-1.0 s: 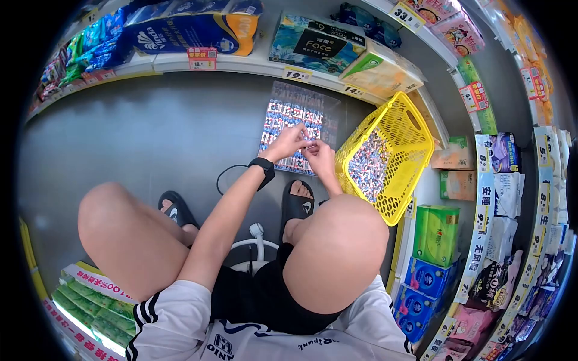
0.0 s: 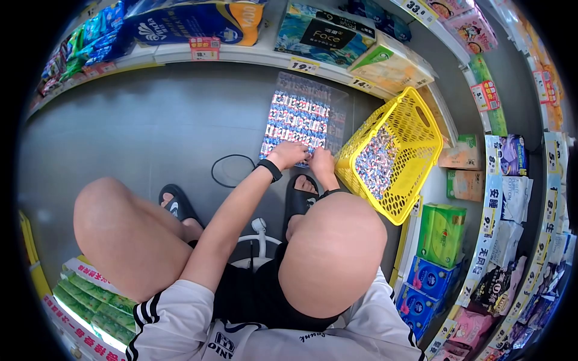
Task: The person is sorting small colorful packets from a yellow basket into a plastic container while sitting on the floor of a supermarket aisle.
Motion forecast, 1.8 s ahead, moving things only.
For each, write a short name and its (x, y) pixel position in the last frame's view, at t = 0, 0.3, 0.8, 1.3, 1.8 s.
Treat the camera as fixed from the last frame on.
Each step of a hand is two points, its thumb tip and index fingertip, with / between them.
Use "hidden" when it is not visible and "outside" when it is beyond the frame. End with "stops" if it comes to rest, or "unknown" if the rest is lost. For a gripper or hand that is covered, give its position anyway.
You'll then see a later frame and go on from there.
left hand: (298, 155)/(305, 154) (299, 133)/(310, 133) (313, 118)/(318, 121) (320, 151)/(321, 149) (302, 155)/(312, 151)

